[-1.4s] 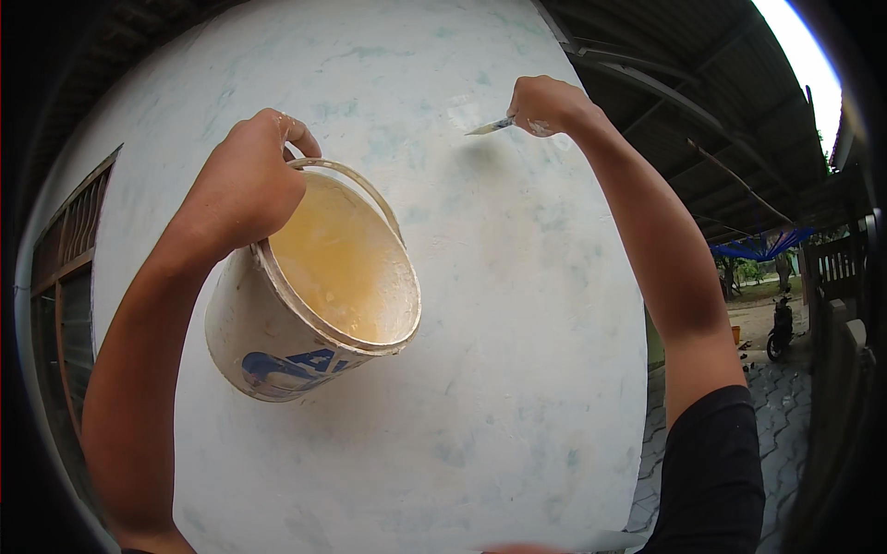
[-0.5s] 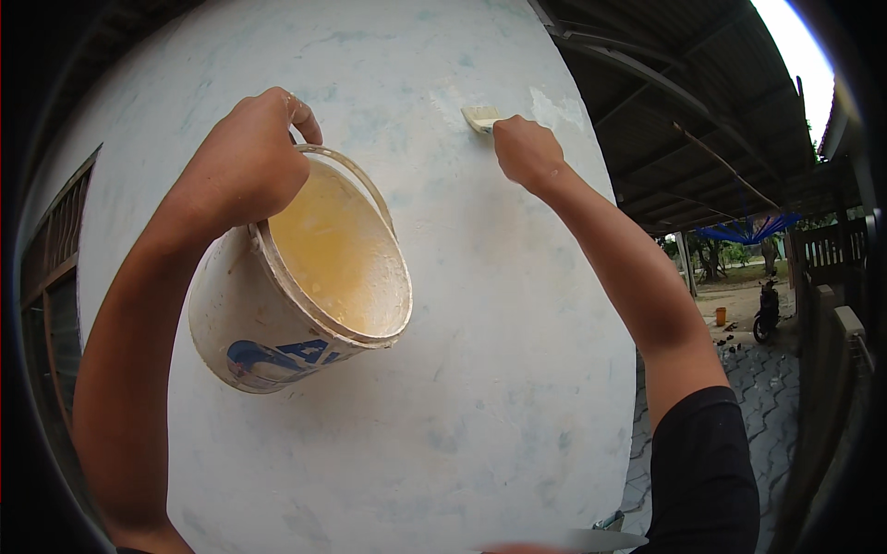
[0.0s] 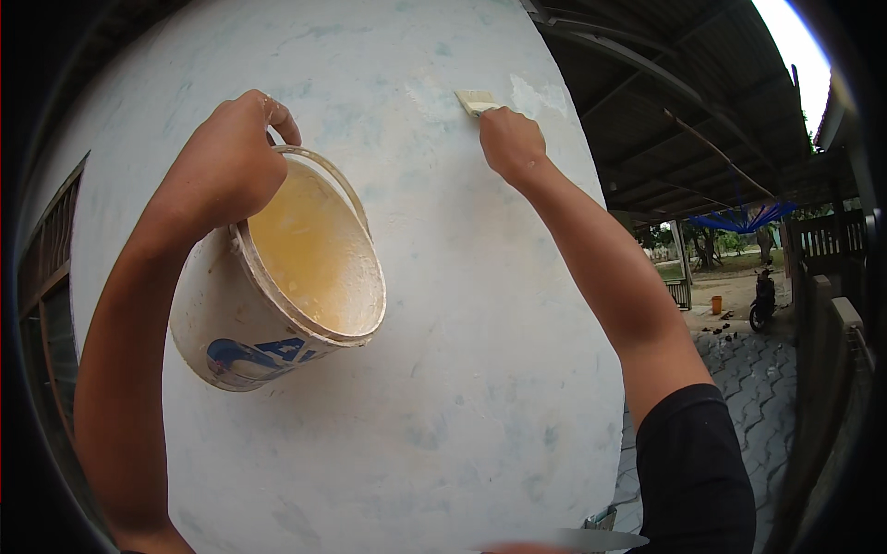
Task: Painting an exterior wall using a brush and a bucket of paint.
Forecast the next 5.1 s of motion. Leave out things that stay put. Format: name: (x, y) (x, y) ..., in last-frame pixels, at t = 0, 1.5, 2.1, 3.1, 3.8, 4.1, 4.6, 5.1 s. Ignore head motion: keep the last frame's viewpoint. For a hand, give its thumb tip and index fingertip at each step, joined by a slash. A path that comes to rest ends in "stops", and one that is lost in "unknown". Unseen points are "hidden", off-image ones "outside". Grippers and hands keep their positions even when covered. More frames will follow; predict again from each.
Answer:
white paint bucket with blue label: (279, 274) outside outside outside outside (286, 458) (313, 392) (303, 390)
paintbrush with blue handle: (482, 108) outside outside outside (308, 499) (378, 292) (395, 88) (390, 64)
left hand: (258, 166)/(279, 141) outside unknown
right hand: (502, 133)/(499, 132) outside outside outside (342, 515)/(334, 513) (401, 343)/(391, 300) (406, 109)/(407, 95) (415, 86)/(410, 85)

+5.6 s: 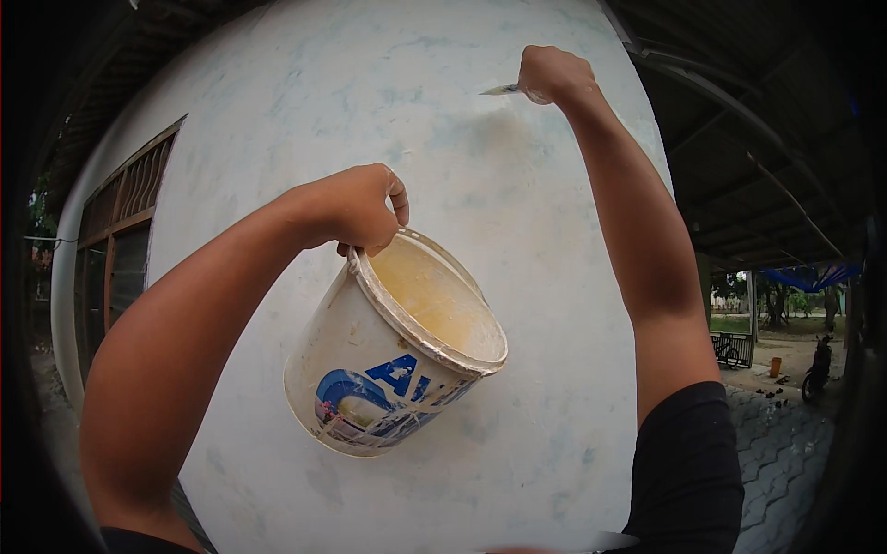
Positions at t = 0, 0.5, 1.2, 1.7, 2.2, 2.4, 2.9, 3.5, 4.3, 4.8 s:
white paint bucket with blue label: (394, 345) (393, 342) (398, 346) (400, 351) (404, 353) (408, 351) (407, 347) (375, 330) (375, 324) (409, 360)
paintbrush with blue handle: (507, 90) (552, 135) (569, 108) (561, 141) (562, 193) (583, 134) (538, 154) (480, 188) (496, 249) (638, 250)
left hand: (367, 245)/(391, 230) (371, 246)/(397, 230) (378, 243)/(409, 225) (370, 248)/(402, 228) (363, 248)/(393, 231) (369, 245)/(399, 228) (371, 245)/(397, 227) (356, 228)/(374, 215) (360, 236)/(377, 220) (361, 292)/(383, 272)
right hand: (544, 90)/(537, 87) (588, 126)/(583, 130) (597, 128)/(595, 128) (594, 153)/(590, 153) (595, 207)/(593, 206) (609, 167)/(606, 166) (577, 172)/(568, 167) (512, 199)/(507, 198) (540, 251)/(537, 251) (653, 256)/(656, 256)

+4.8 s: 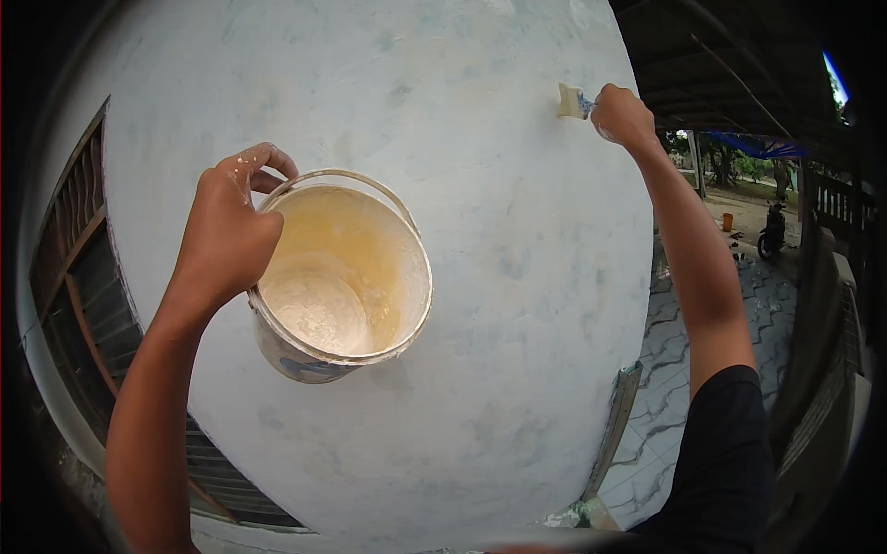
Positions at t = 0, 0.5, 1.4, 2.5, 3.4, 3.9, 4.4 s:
white paint bucket with blue label: (340, 276) (366, 289) (534, 462) (481, 406) (426, 390) (388, 339) (379, 322)
paintbrush with blue handle: (581, 104) (477, 270) (584, 410) (523, 152) (520, 173) (521, 174) (457, 160)
left hand: (264, 219)/(283, 186) (285, 241)/(303, 202) (489, 476)/(485, 465) (468, 457)/(428, 419) (414, 440)/(373, 405) (326, 365)/(328, 321) (309, 280)/(335, 258)
right hand: (600, 110)/(603, 111) (519, 290)/(521, 295) (570, 455)/(571, 439) (535, 183)/(527, 164) (541, 205)/(533, 186) (564, 176)/(555, 177) (488, 184)/(492, 189)

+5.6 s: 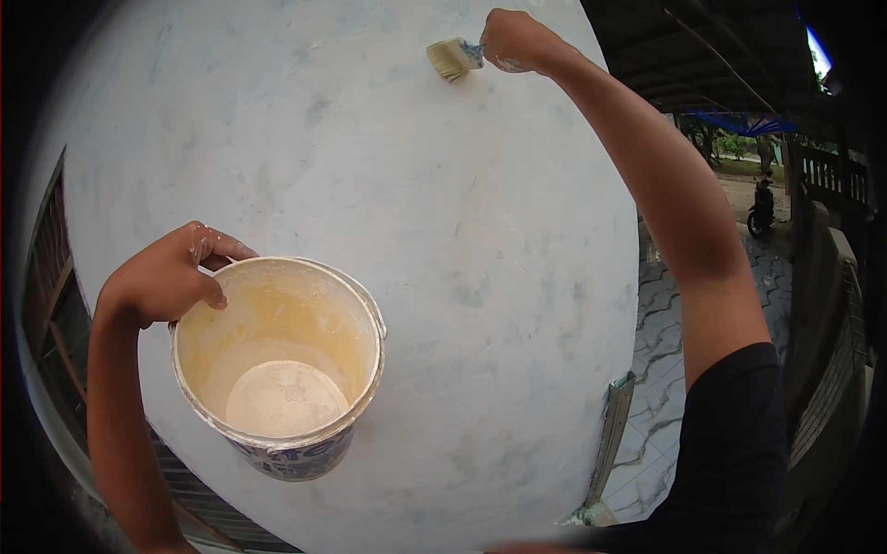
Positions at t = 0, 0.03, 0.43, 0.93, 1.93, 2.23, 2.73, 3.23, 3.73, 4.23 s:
white paint bucket with blue label: (280, 364) (279, 359) (265, 309) (345, 256) (335, 257) (337, 254) (366, 268) (362, 340) (341, 495) outside
paintbrush with blue handle: (464, 57) (473, 45) (404, 128) outside (477, 36) outside (525, 13) (494, 121) (402, 386) (403, 522)
left hand: (207, 317)/(248, 279) (208, 312)/(247, 272) (195, 239)/(236, 197) (278, 178)/(308, 146) (269, 180)/(299, 147) (273, 176)/(307, 143) (300, 199)/(329, 168) (301, 288)/(313, 261) (284, 493)/(276, 488) outside
right hand: (478, 66)/(487, 68) (485, 56)/(492, 54) (455, 137)/(455, 143) outside (525, 13)/(505, 10) (535, 12)/(533, 14) (555, 36)/(554, 34) (506, 169)/(501, 140) (436, 392)/(424, 383) (427, 539)/(420, 534)

